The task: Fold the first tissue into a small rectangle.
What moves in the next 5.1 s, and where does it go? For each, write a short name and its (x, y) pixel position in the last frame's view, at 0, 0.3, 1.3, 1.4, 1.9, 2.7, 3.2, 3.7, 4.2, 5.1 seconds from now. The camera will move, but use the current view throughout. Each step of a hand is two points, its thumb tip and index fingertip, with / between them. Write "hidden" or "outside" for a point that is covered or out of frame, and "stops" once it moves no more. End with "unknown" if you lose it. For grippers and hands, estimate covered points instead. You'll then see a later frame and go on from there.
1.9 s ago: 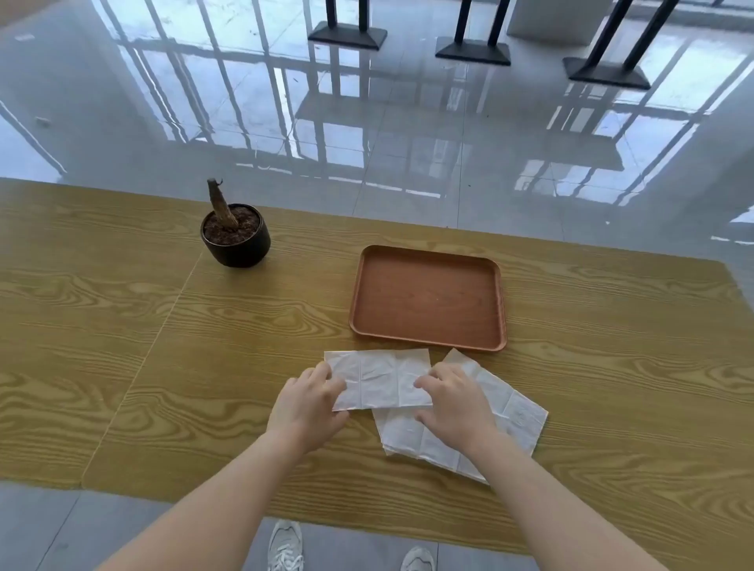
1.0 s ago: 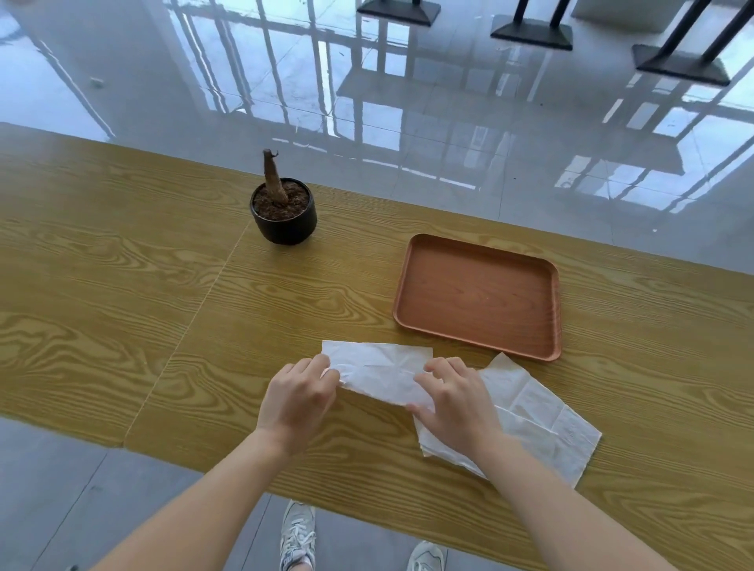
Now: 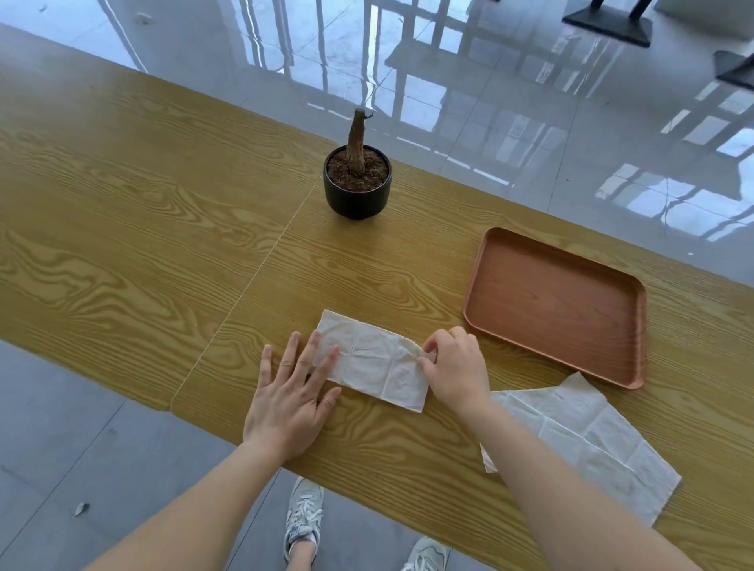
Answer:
white paper tissue: (371, 360) (371, 360) (349, 355) (347, 350) (360, 351) (361, 350) (361, 350) (360, 347) (358, 362) (361, 375)
left hand: (335, 385)/(330, 343) (335, 386)/(333, 346) (320, 387)/(319, 362) (323, 390)/(322, 363) (332, 398)/(333, 366) (330, 395)/(335, 366) (330, 393)/(336, 366) (330, 396)/(335, 366) (336, 340)/(339, 331) (352, 401)/(352, 356)
right hand: (421, 353)/(427, 352) (420, 346)/(428, 337) (384, 345)/(387, 326) (385, 347)/(391, 334) (390, 354)/(400, 339) (397, 309)/(399, 314) (391, 320)/(396, 320) (385, 319)/(391, 309) (391, 354)/(390, 350) (381, 389)/(389, 390)

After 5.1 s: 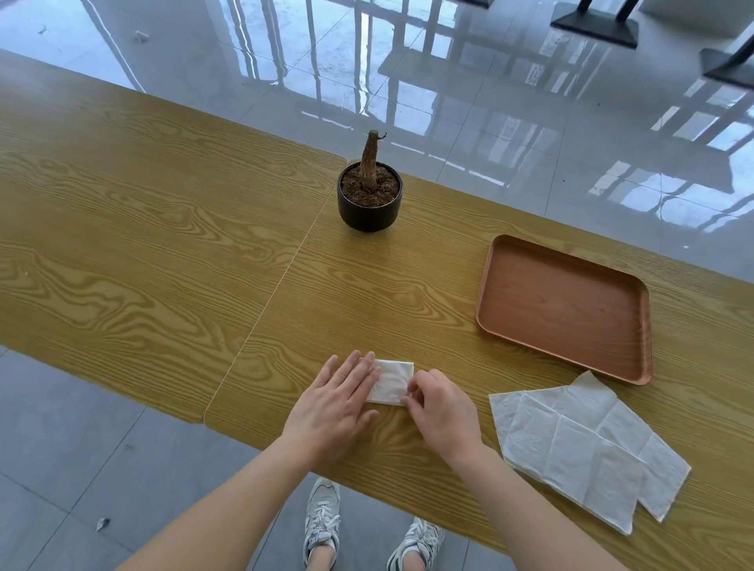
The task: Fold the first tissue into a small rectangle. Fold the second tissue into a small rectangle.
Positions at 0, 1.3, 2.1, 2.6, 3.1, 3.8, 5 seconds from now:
white paper tissue: (385, 381) (390, 383) (406, 359) (409, 332) stops
white paper tissue: (574, 461) (574, 461) (574, 461) (574, 461) (574, 461) (574, 461) (600, 472)
left hand: (377, 407)/(374, 363) (370, 381)/(364, 380) (387, 370)/(387, 364) (390, 352)/(389, 352) (381, 369)/(383, 367) (422, 409)/(429, 402) (529, 465)/(526, 472)
right hand: (403, 394)/(411, 395) (411, 358)/(421, 364) (408, 390)/(415, 388) (415, 355)/(420, 356) (417, 350)/(418, 354) (552, 441)/(549, 430) (618, 544)/(632, 540)

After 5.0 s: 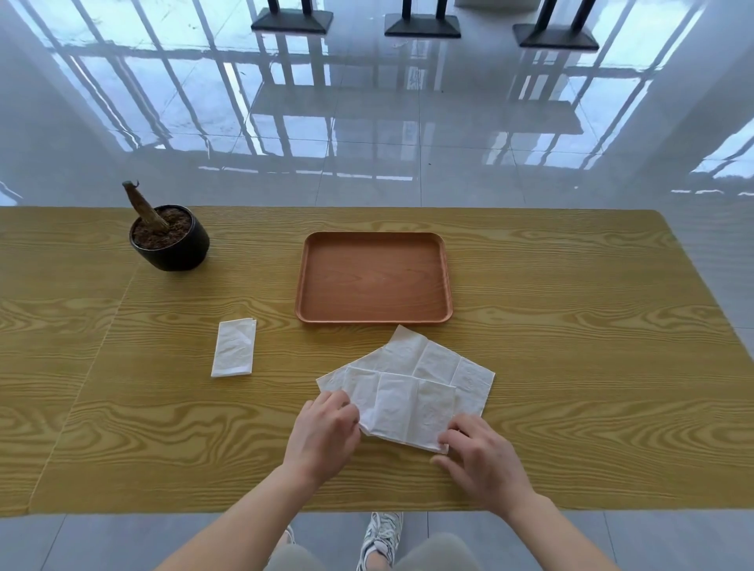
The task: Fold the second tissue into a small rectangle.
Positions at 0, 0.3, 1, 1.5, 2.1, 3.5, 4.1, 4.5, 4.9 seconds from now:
white paper tissue: (398, 407) (399, 407) (399, 405) (386, 392) (273, 406) (256, 424) (260, 420) stops
left hand: (352, 425)/(350, 432) (353, 423)/(350, 428) (356, 418)/(352, 415) (357, 412)/(363, 414) (211, 427)/(223, 433) (230, 440)/(214, 419) (249, 477)/(242, 457) (239, 464)/(245, 446) (240, 470)/(233, 446)
right hand: (439, 462)/(447, 454) (445, 447)/(451, 452) (441, 440)/(445, 444) (438, 417)/(435, 418) (318, 411)/(318, 414) (293, 405)/(286, 401) (291, 419)/(296, 410) (299, 423)/(295, 414) (294, 429)/(295, 420)

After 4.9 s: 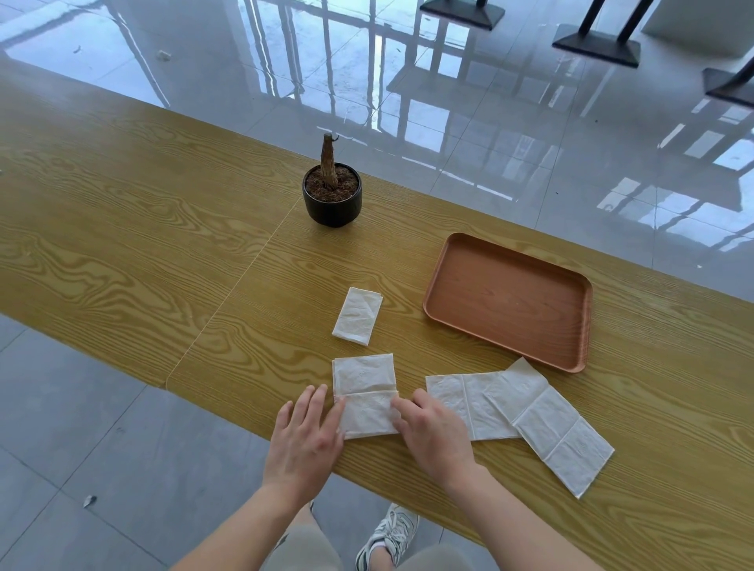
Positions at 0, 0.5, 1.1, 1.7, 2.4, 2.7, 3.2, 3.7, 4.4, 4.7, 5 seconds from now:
white paper tissue: (366, 396) (366, 395) (366, 395) (366, 395) (365, 397) (365, 404) (363, 412) (369, 422) stops
left hand: (340, 431)/(334, 405) (335, 418)/(329, 398) (337, 429)/(333, 399) (341, 433)/(340, 404) (348, 371)/(346, 368) (343, 385)/(344, 383) (321, 425)/(327, 429) (343, 432)/(348, 410) (354, 443)/(353, 404) (354, 425)/(346, 390) (353, 425)/(346, 391)
right hand: (397, 415)/(397, 407) (398, 389)/(398, 378) (398, 360)/(403, 353) (396, 365)/(394, 363) (392, 374)/(390, 373) (393, 381)/(390, 381) (391, 416)/(386, 418) (390, 420)/(387, 407) (380, 439)/(388, 398) (375, 426)/(377, 396) (389, 424)/(390, 391)

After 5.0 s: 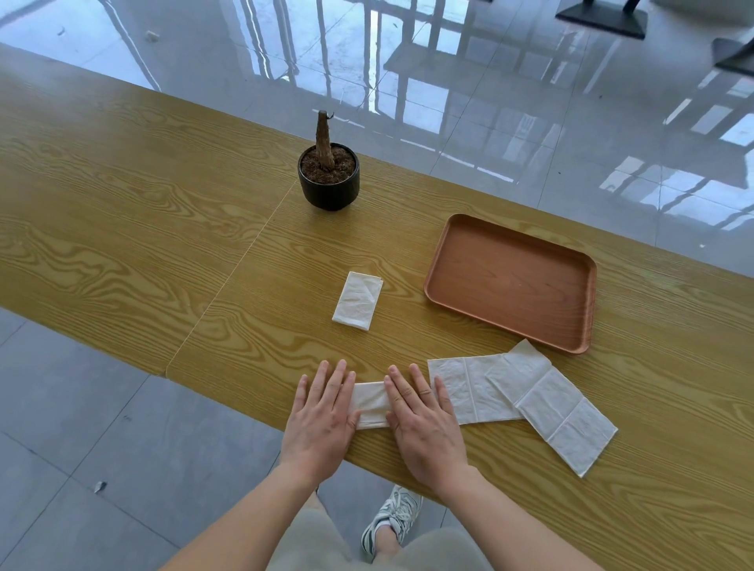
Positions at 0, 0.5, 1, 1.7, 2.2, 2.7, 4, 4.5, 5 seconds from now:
white paper tissue: (370, 405) (368, 406) (369, 410) (382, 377) (373, 370) (362, 336) (358, 295) stops
left hand: (355, 410)/(347, 376) (358, 408)/(344, 380) (360, 386)/(357, 387) (360, 383)/(359, 385) (369, 383)/(355, 375) (351, 346)/(351, 340) (342, 302)/(348, 299) (344, 301)/(345, 291) (340, 301)/(341, 297)
right hand: (391, 409)/(391, 375) (393, 435)/(393, 399) (398, 425)/(392, 396) (391, 393)/(392, 411) (376, 394)/(383, 403) (365, 367)/(375, 372) (363, 314)/(369, 320) (363, 314)/(369, 322) (369, 307)/(370, 318)

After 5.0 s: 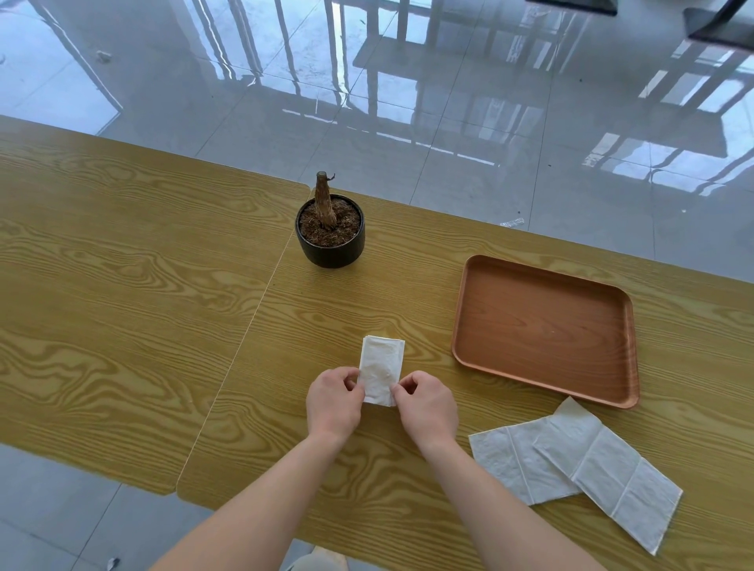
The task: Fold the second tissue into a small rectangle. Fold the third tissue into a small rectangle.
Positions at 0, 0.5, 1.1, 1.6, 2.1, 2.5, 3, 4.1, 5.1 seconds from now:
white paper tissue: (527, 461) (527, 461) (527, 461) (523, 461) (471, 472) (467, 468) (465, 465) (485, 488) (492, 469)
white paper tissue: (606, 471) (606, 471) (606, 471) (608, 469) (666, 489) (674, 508) stops
left hand: (362, 378)/(362, 370) (359, 386)/(355, 367) (433, 431)/(432, 417) (517, 511)/(528, 470) (438, 534)/(455, 491) (430, 505)/(420, 509) (410, 495)/(417, 494) (472, 503)/(470, 502) (432, 450)/(425, 425)
right hand: (395, 381)/(398, 392) (396, 382)/(401, 388) (483, 434)/(483, 442) (601, 502)/(605, 469) (637, 526)/(647, 498) (536, 513)/(534, 487) (532, 517)/(537, 517) (507, 558)/(518, 480) (540, 481)/(547, 498)

